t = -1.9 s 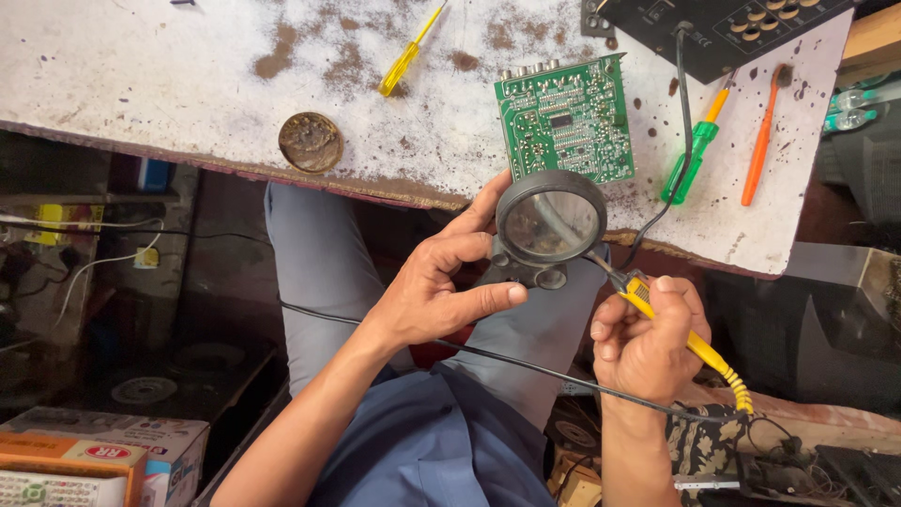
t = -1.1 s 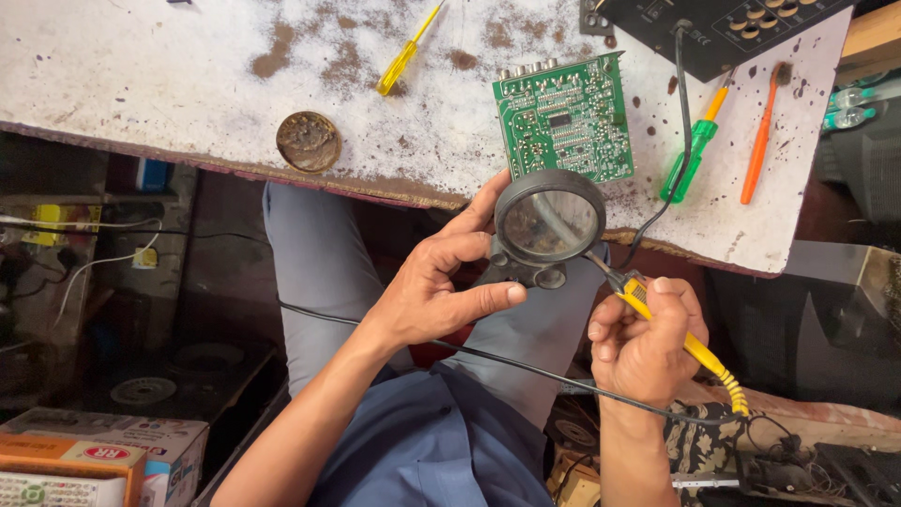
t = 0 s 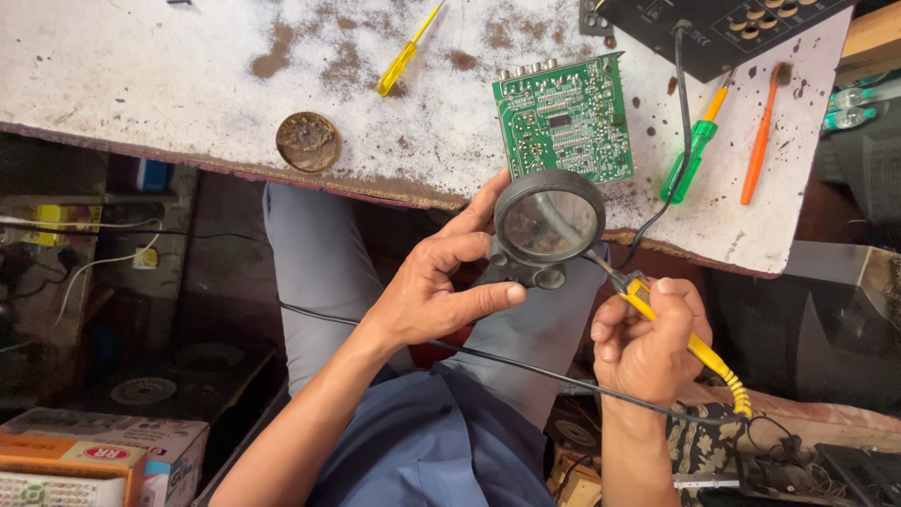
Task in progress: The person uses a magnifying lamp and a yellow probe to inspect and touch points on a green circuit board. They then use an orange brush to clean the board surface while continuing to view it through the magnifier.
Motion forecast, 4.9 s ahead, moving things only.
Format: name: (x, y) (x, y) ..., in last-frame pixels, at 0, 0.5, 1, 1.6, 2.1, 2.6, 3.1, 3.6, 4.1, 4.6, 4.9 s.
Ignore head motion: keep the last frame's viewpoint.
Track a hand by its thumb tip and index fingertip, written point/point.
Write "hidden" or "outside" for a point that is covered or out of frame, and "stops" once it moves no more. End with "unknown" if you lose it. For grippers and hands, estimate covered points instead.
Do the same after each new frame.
black magnifying glass: (549, 223) (549, 222) (550, 222) (548, 223) (549, 224) (527, 220) (511, 203) (533, 206) (540, 229) stops
yellow soldering iron probe: (660, 313) (661, 312) (658, 305) (658, 304) (654, 299) (700, 318) (854, 372) (833, 374) (696, 286) (650, 241) (651, 243)
left hand: (516, 300)/(525, 261) (518, 301)/(521, 267) (517, 300)/(520, 268) (516, 299)/(523, 261) (517, 302)/(524, 261) (508, 295)/(525, 252) (503, 286)/(513, 245) (517, 281)/(524, 244) (513, 307)/(522, 264) (510, 305)/(510, 277) (513, 305)/(501, 283)
right hand: (671, 284)/(656, 289) (671, 282)/(655, 286) (668, 275)/(650, 285) (669, 277)/(652, 282) (666, 270)/(647, 279) (714, 292)/(698, 290) (875, 352)/(862, 351) (852, 352)/(838, 360) (701, 263)/(697, 261) (649, 212)/(645, 205) (649, 215)/(645, 219)

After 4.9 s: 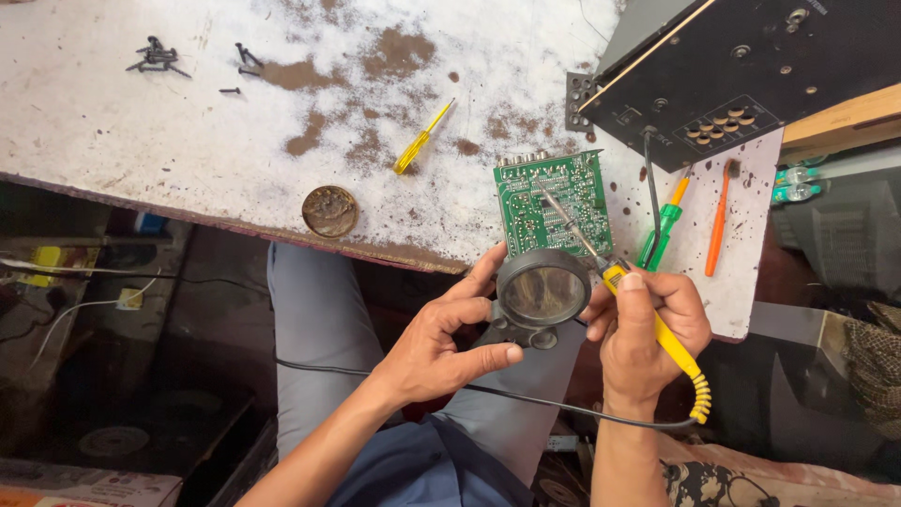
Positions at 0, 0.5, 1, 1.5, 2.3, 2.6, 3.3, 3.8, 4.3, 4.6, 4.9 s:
black magnifying glass: (542, 293) (542, 294) (542, 294) (543, 295) (544, 286) (546, 284) (546, 283) stops
yellow soldering iron probe: (635, 303) (664, 306) (659, 299) (666, 294) (671, 360) (650, 361) (637, 357) (639, 356) (642, 356) (648, 354) (645, 347)
left hand: (515, 358)/(503, 336) (512, 360)/(510, 332) (513, 360)/(501, 338) (514, 361)/(504, 338) (517, 351)/(516, 322) (519, 351)/(517, 322) (520, 350)/(515, 323) (521, 350)/(517, 321) (522, 349)/(520, 320) (523, 345)/(497, 330) (522, 346)/(497, 331)
right hand: (633, 278)/(629, 281) (665, 281)/(658, 286) (658, 271)/(651, 279) (670, 266)/(655, 275) (681, 339)/(669, 340) (649, 339)/(640, 342) (635, 331)/(622, 335) (638, 330)/(626, 335) (644, 332)/(632, 335) (650, 331)/(641, 333) (646, 324)/(633, 329)

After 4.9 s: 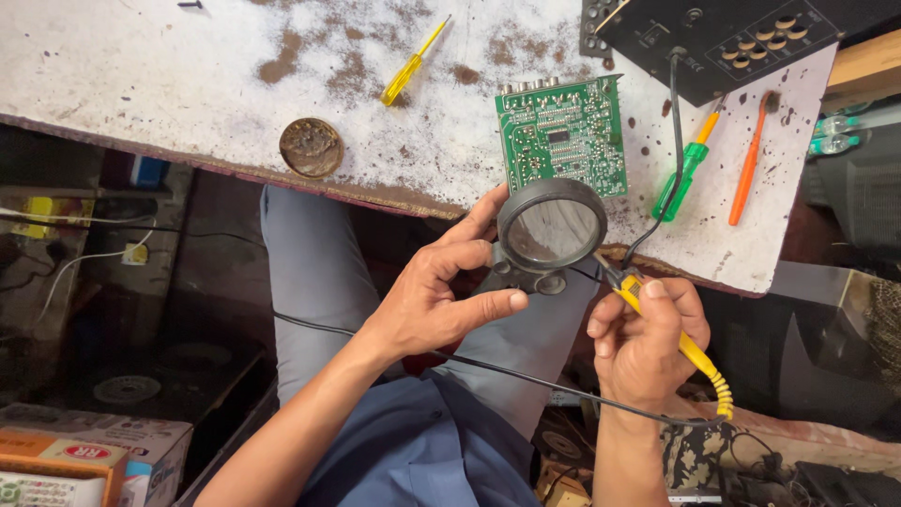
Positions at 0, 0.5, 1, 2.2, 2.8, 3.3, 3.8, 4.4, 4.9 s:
black magnifying glass: (550, 230) (551, 230) (550, 230) (556, 209) (557, 211) (559, 213) (566, 227) stops
yellow soldering iron probe: (655, 310) (655, 306) (655, 303) (665, 305) (653, 305) (654, 306) (675, 320) (668, 322) (668, 321)
left hand: (518, 305)/(491, 288) (516, 304)/(478, 288) (518, 305)/(477, 288) (522, 289)/(513, 262) (524, 290)/(510, 264) (526, 291)/(511, 269) (527, 304)/(524, 270) stops
right hand: (658, 285)/(644, 290) (661, 282)/(648, 285) (660, 279)/(649, 283) (672, 280)/(657, 284) (657, 278)/(644, 285) (660, 282)/(647, 287) (681, 295)/(667, 300) (671, 297)/(659, 303) (672, 299)/(659, 303)

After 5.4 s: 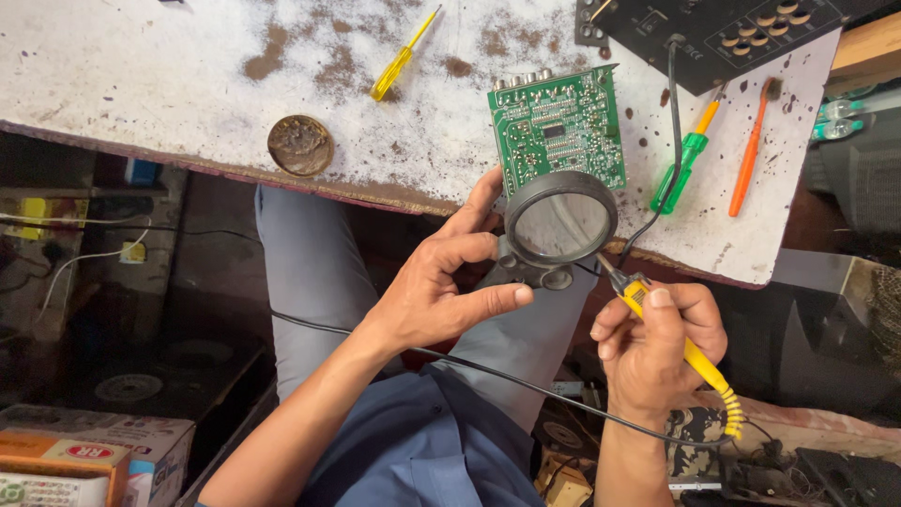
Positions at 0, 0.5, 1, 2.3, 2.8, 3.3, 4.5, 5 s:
yellow soldering iron probe: (660, 315) (658, 319) (658, 318) (642, 340) (633, 330) stops
left hand: (524, 300)/(515, 269) (525, 301)/(516, 269) (522, 301)/(508, 273) (518, 307)/(504, 278) stops
right hand: (665, 292)/(653, 294) (662, 296)/(654, 296) (661, 297)/(651, 296) (627, 317)/(630, 307) (616, 310)/(623, 292) (614, 311)/(622, 290) (611, 310)/(618, 292) (619, 311)/(626, 293)

